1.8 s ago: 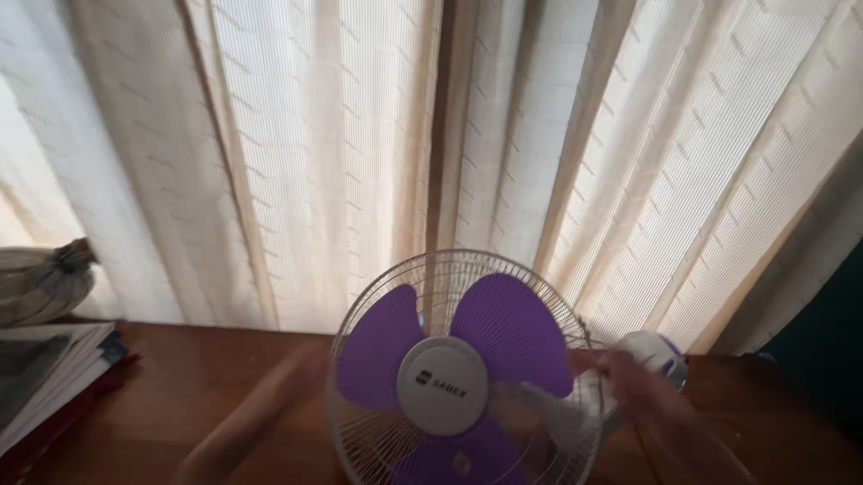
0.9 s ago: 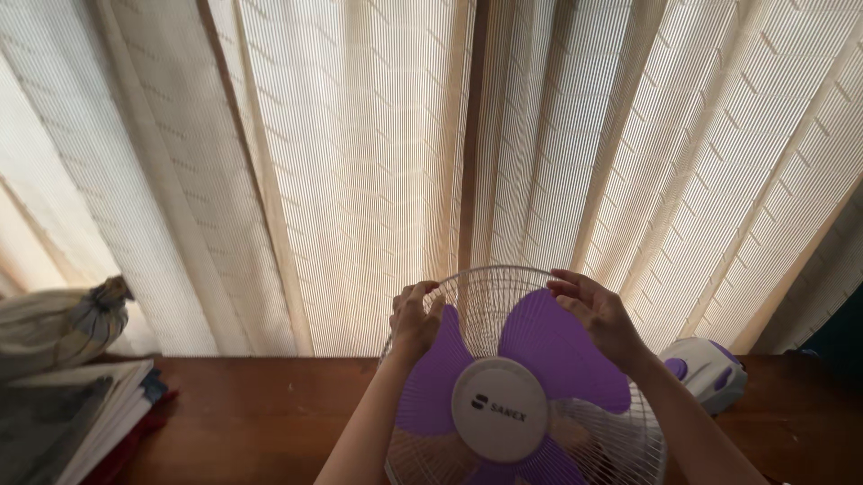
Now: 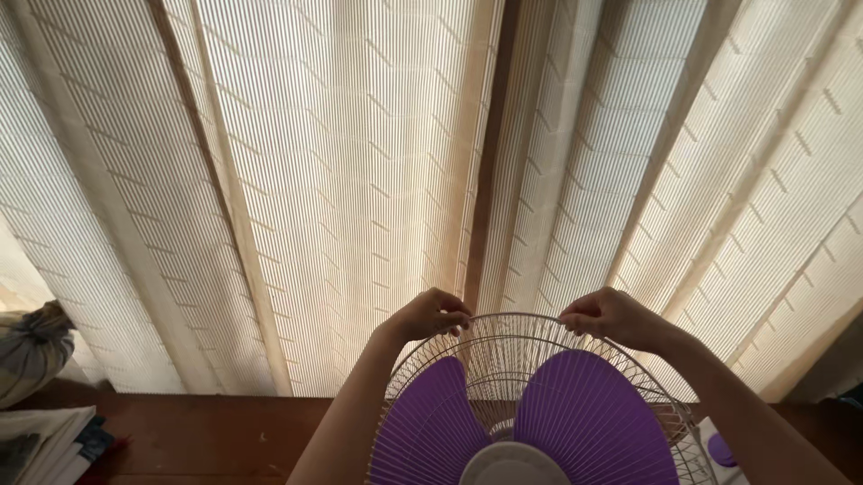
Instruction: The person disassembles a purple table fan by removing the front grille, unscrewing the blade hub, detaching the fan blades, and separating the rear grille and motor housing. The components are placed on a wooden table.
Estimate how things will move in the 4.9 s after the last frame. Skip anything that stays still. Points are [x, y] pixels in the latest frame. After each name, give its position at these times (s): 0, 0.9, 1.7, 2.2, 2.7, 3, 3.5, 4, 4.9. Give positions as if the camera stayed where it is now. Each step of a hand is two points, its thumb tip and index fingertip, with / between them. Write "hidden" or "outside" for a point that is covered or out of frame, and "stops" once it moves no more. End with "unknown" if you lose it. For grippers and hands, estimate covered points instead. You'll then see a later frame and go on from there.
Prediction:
white plastic rim ring: [531, 418] [531, 413] [535, 426] [529, 445] [525, 440] [518, 425] [516, 415] stops
left hand: [468, 319]/[471, 319] [466, 314]/[467, 317] [485, 307]/[487, 310] [572, 318]/[568, 321] [593, 333]/[577, 326] [645, 411]/[629, 405] [642, 407]/[634, 400] [647, 405]/[642, 399] [647, 413]/[638, 403]
right hand: [565, 322]/[563, 325] [559, 317]/[560, 327] [580, 326]/[578, 327] [686, 454]/[688, 437] [689, 464]/[684, 454] [683, 467]/[671, 452] [679, 463]/[662, 451] [674, 457]/[669, 450] [677, 453]/[658, 447]

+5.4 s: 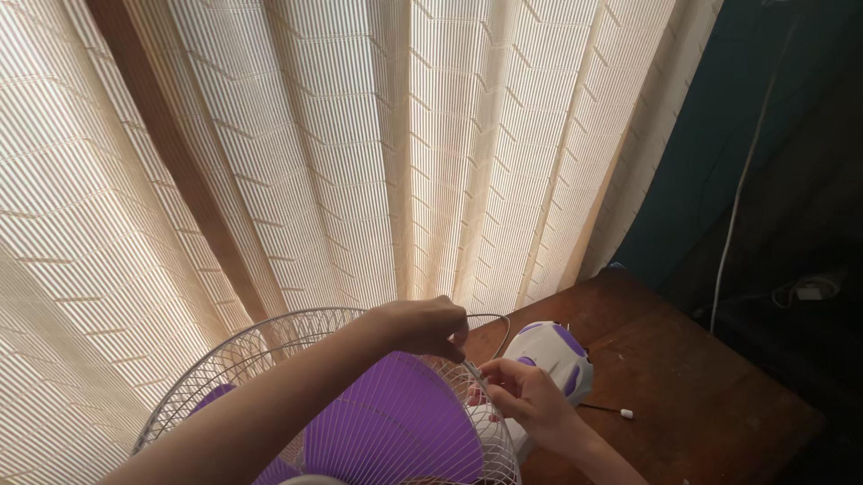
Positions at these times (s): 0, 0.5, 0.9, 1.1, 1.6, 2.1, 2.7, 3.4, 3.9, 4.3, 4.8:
white plastic rim ring: [330, 415] [330, 412] [329, 411] [330, 410] [329, 402] [322, 399] [325, 400] [337, 411] [334, 405] [334, 397] [338, 387]
left hand: [460, 362]/[456, 346] [461, 363]/[454, 346] [460, 359]/[450, 350] [461, 360]/[451, 348] [467, 358]/[448, 357] [459, 342]/[463, 342] [452, 342]/[437, 351] [357, 311]/[352, 315] [362, 312]/[342, 316] [358, 309]/[347, 315] [343, 312]/[334, 319]
right hand: [486, 386]/[472, 378] [487, 388]/[467, 384] [483, 386]/[467, 379] [483, 384]/[471, 377] [482, 381]/[473, 379] [483, 384]/[469, 380] [482, 379]/[469, 376] [437, 337]/[429, 335] [434, 335]/[423, 335] [435, 334]/[424, 333] [441, 337]/[425, 340]

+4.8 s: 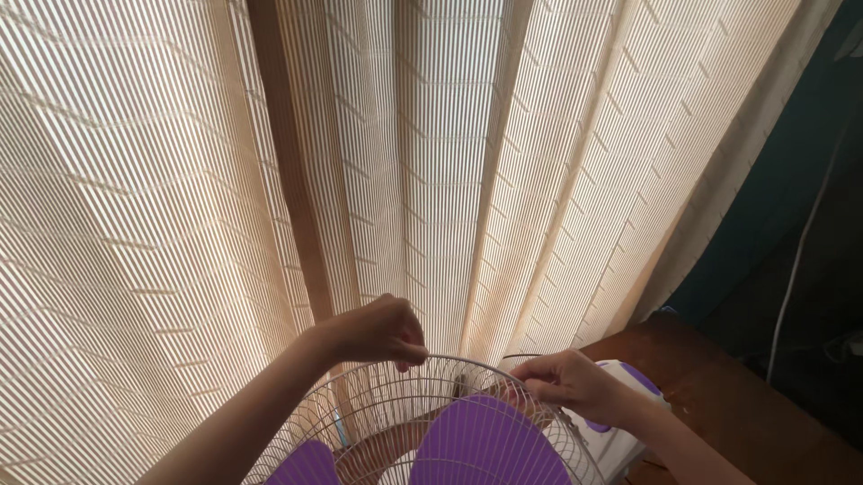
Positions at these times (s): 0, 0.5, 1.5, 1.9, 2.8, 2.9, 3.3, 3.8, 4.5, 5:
white plastic rim ring: [421, 434] [415, 430] [407, 457] [408, 458] [401, 446] [401, 443] [397, 438] [398, 438] [393, 433] [387, 431]
left hand: [427, 353]/[416, 359] [428, 351]/[412, 361] [425, 346]/[420, 353] [431, 349]/[428, 354] [355, 361]/[351, 371] [357, 360]/[345, 374] [351, 356]/[354, 354] [322, 366]/[316, 380] [327, 361]/[325, 370] [326, 368]/[323, 381]
right hand: [527, 386]/[506, 386] [526, 383]/[507, 384] [461, 433]/[500, 386] [452, 443]/[500, 409] [417, 351]/[419, 357] [415, 353]/[421, 361] [407, 353]/[410, 362] [407, 349]/[419, 361] [390, 341]/[403, 353] [384, 355]/[398, 367]

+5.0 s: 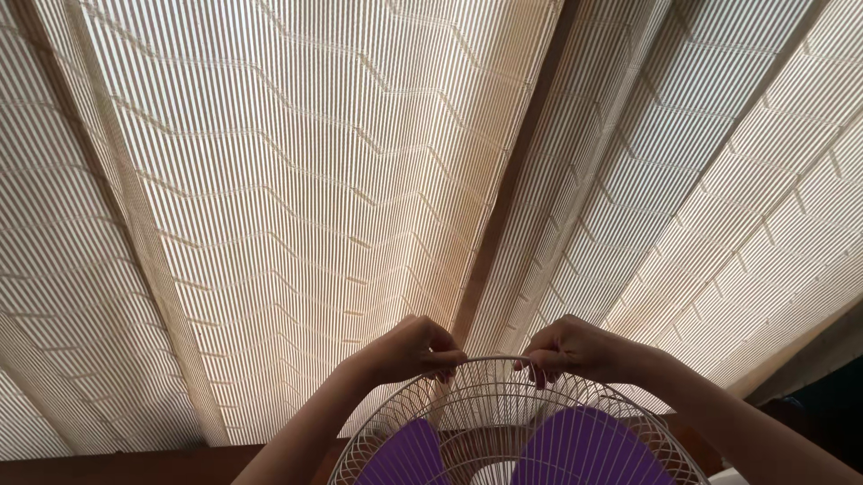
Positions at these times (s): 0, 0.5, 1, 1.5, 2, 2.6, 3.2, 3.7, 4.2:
white plastic rim ring: [516, 435] [517, 434] [511, 429] [503, 422] [501, 417] [498, 411] [521, 433] outside outside
left hand: [464, 357]/[454, 368] [463, 361]/[455, 371] [410, 375]/[417, 383] [413, 380]/[421, 376] [419, 370]/[427, 360] [422, 365]/[422, 375] [407, 416]/[413, 423] [447, 396]/[449, 403] [450, 393]/[467, 398]
right hand: [526, 361]/[528, 375] [528, 361]/[530, 380] [531, 355]/[529, 375] [534, 355]/[531, 377] [541, 356]/[528, 371] [547, 355]/[536, 370] [532, 368]/[530, 354] [480, 451]/[492, 393] [435, 452]/[455, 400]

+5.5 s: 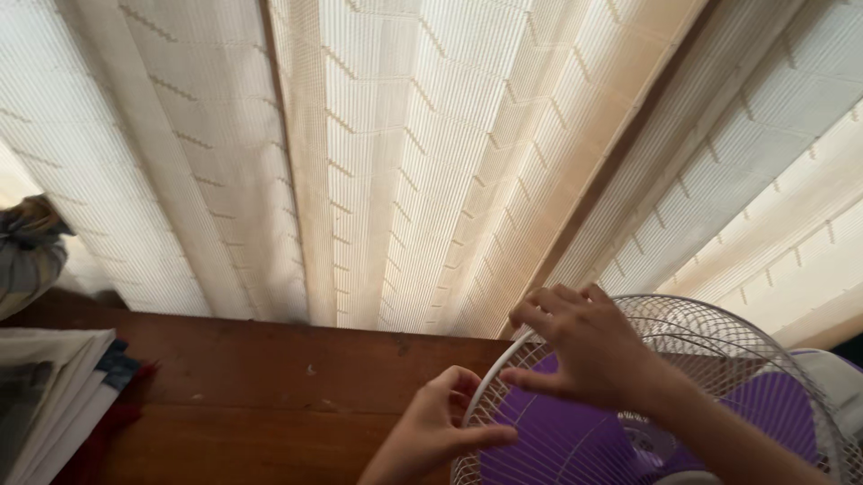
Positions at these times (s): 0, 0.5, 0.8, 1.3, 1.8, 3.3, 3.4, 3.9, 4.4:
white plastic rim ring: [647, 411] [636, 397] [632, 394] [636, 393] [636, 393] [628, 469] [628, 475] outside outside
left hand: [511, 435]/[488, 395] [526, 444]/[480, 392] [530, 447]/[476, 396] [534, 453]/[476, 402] [533, 454]/[475, 403] [459, 420]/[449, 392] [461, 423]/[450, 392] [484, 439]/[483, 403] [420, 462]/[434, 439]
right hand: [504, 383]/[517, 329] [483, 389]/[518, 346] [490, 396]/[519, 343] [487, 388]/[520, 353] [490, 377]/[520, 351] outside outside outside outside

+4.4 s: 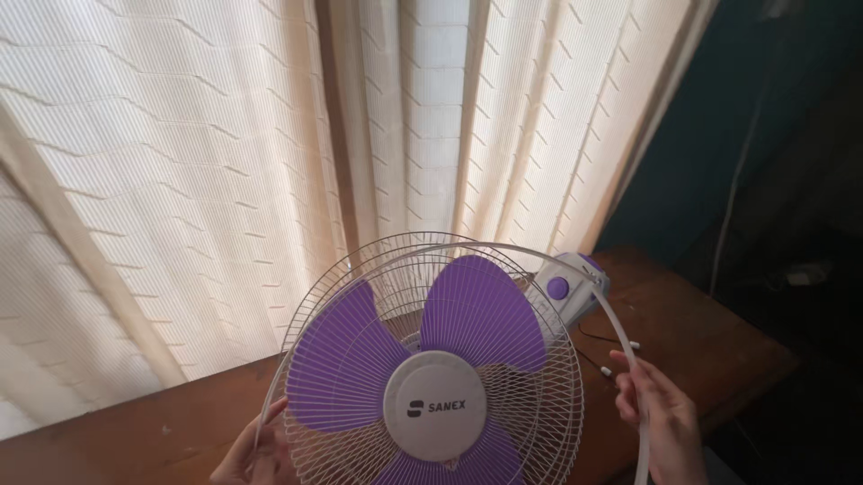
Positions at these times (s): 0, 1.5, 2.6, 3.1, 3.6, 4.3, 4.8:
white plastic rim ring: [452, 384] outside outside outside stops
front wire grille with SANEX badge: [434, 406] [434, 406] [434, 406] [434, 406] [439, 406] [450, 401] [460, 399]
left hand: [265, 425]/[280, 406] outside outside [256, 412]/[228, 390] [321, 399]/[277, 383] [356, 409]/[284, 389] [342, 415]/[292, 388]
right hand: [637, 367]/[614, 356] [242, 420]/[240, 396] [228, 472]/[239, 453] [393, 399]/[406, 370] [581, 393]/[621, 359] [566, 411]/[594, 378] [581, 409]/[606, 359]

